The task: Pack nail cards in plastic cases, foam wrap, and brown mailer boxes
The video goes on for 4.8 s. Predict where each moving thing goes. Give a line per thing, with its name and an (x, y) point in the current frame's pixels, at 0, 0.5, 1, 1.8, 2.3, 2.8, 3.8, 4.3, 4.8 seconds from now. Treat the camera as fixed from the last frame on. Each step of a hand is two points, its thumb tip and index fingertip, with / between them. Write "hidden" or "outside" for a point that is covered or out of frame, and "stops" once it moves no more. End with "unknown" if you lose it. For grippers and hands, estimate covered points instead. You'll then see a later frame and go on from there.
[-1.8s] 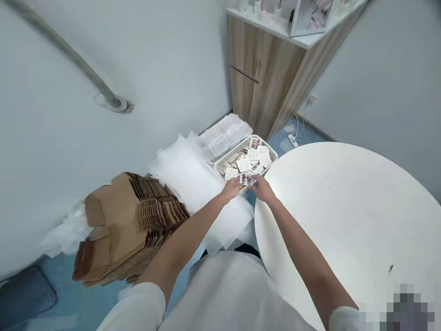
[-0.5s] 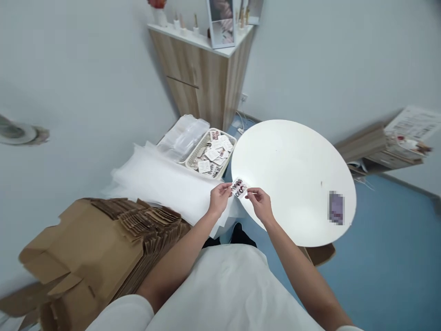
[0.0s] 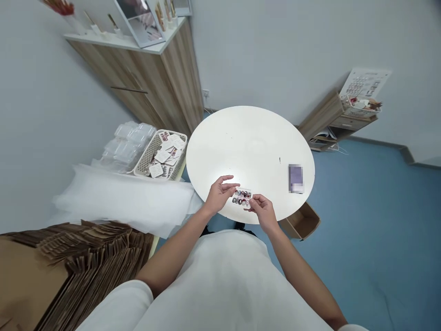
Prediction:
white card of dark press-on nails: (242, 197) (261, 193) (254, 187) (264, 189) (263, 189) (225, 180) (199, 176) (199, 174) (196, 167)
left hand: (236, 188)/(233, 178) (256, 187)/(256, 189) (249, 188)/(245, 191) (258, 205)/(253, 178) (257, 202)/(253, 180) (220, 190)/(218, 172) (195, 185)/(195, 173) (193, 188)/(196, 178) (192, 182)/(194, 173)
right hand: (251, 199)/(250, 200) (267, 187)/(261, 187) (268, 180)/(261, 176) (274, 186)/(271, 183) (272, 185)/(268, 182) (231, 187)/(230, 172) (204, 182)/(204, 172) (202, 186)/(202, 178) (198, 183)/(199, 175)

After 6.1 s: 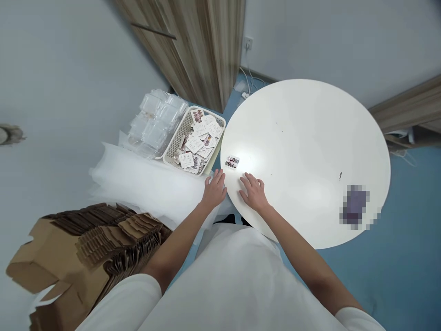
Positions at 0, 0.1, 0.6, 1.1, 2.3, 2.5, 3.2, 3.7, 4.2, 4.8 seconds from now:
clear hinged plastic case: hidden hidden hidden hidden (155, 134) (158, 134) (165, 158) (242, 262) (314, 240) (334, 217)
left hand: (225, 187)/(226, 175) (227, 194)/(228, 182) (231, 234)/(228, 220) (185, 251)/(185, 233) (154, 137)/(146, 133) (156, 137)/(149, 133) (158, 167)/(158, 164) (227, 262)/(228, 241) (306, 247)/(295, 237) (332, 232)/(317, 217)
right hand: (242, 190)/(240, 179) (247, 196)/(244, 185) (254, 220)/(247, 215) (211, 215)/(207, 207) (158, 135)/(162, 126) (158, 136)/(164, 125) (163, 151)/(167, 137) (241, 258)/(247, 238) (337, 248)/(330, 228) (351, 231)/(344, 217)

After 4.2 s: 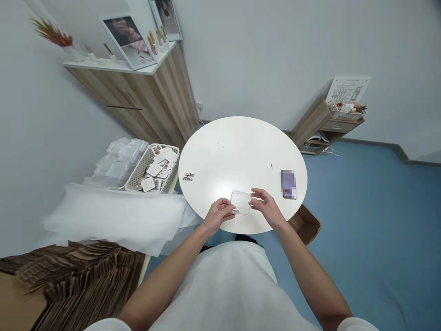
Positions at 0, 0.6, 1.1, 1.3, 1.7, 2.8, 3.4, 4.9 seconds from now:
clear hinged plastic case: (240, 202) (257, 185) (251, 186) (252, 186) (251, 189) (253, 190) (253, 188) (246, 190)
left hand: (234, 208)/(230, 207) (254, 195)/(249, 192) (245, 183)/(247, 179) (247, 202)/(244, 175) (249, 203)/(246, 178) (252, 204)/(249, 180) (247, 200)/(247, 186) (241, 201)/(240, 199)
right hand: (253, 200)/(251, 192) (266, 190)/(264, 185) (260, 195)/(259, 187) (258, 195)/(260, 188) (255, 204)/(256, 189) (255, 204)/(255, 189) (254, 200)/(255, 185) (256, 201)/(255, 195)

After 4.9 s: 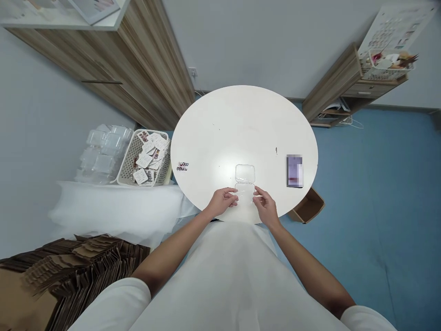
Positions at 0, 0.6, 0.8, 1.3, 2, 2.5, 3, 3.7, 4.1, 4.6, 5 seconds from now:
white card of dark press-on nails: (183, 166) (183, 166) (183, 166) (183, 166) (183, 166) (183, 166) (183, 166) (184, 167) (182, 168) (185, 172) (201, 180)
left hand: (239, 197)/(238, 193) (236, 194)/(235, 188) (236, 194)/(235, 187) (239, 195)/(235, 188) (238, 197)/(236, 188) (228, 203)/(227, 195) (178, 181)/(176, 173) (180, 174)/(180, 161) (180, 175)/(180, 163) (183, 180)/(182, 168) (196, 189)/(196, 174)
right hand: (255, 197)/(255, 188) (250, 192)/(251, 185) (250, 192)/(250, 185) (250, 194)/(251, 184) (250, 195)/(250, 187) (255, 196)/(255, 187) (207, 189)/(206, 180) (190, 173)/(190, 162) (190, 174)/(190, 163) (191, 179)/(192, 166) (206, 189)/(207, 172)

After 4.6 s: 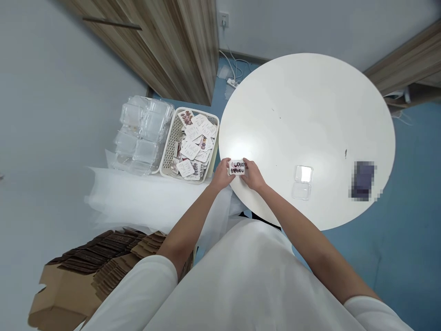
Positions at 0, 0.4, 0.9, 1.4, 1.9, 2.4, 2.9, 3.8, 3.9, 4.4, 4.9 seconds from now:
white card of dark press-on nails: (237, 167) (261, 182) (302, 203) (301, 192) (300, 190) (300, 190) (299, 194) (337, 216) (339, 217) (345, 220) (348, 218)
clear hinged plastic case: (302, 182) (302, 182) (302, 182) (302, 182) (302, 182) (303, 182) (302, 187) (340, 207) (343, 208) (350, 209) (353, 211)
left hand: (234, 175)/(231, 161) (254, 190)/(254, 173) (295, 211)/(297, 194) (293, 200)/(294, 185) (292, 198)/(295, 183) (293, 198)/(294, 182) (293, 195)/(291, 186) (327, 214)/(317, 201) (331, 216)/(321, 202) (336, 218)/(325, 202) (333, 209)/(327, 200)
right hand: (242, 175)/(243, 159) (264, 190)/(266, 172) (305, 211)/(307, 194) (304, 201)/(305, 185) (303, 198)/(303, 183) (303, 199)/(304, 183) (308, 199)/(305, 183) (358, 216)/(351, 197) (362, 211)/(348, 196) (363, 207)/(346, 191) (389, 201)/(352, 191)

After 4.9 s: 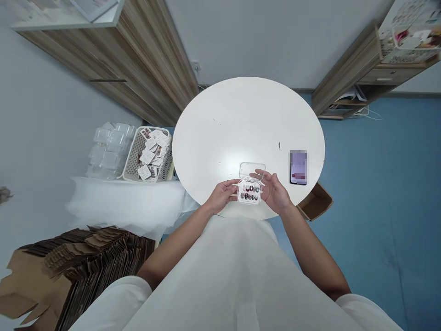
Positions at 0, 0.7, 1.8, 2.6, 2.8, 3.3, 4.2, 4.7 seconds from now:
white card of dark press-on nails: (249, 192) (251, 191) (245, 187) (187, 166) (185, 163) (183, 159) stops
clear hinged plastic case: (251, 185) (251, 190) (245, 186) (188, 166) (185, 163) (183, 158) stops
left hand: (237, 186)/(242, 182) (243, 194)/(241, 181) (241, 198)/(233, 183) (186, 176)/(183, 163) (183, 172)/(181, 160) (182, 168)/(179, 156) (183, 170)/(176, 155) (184, 180)/(175, 168)
right hand: (274, 172)/(255, 170) (262, 185)/(256, 175) (252, 190)/(253, 175) (194, 175)/(196, 159) (191, 172)/(193, 157) (189, 167)/(191, 152) (189, 168)/(193, 149) (197, 180)/(200, 163)

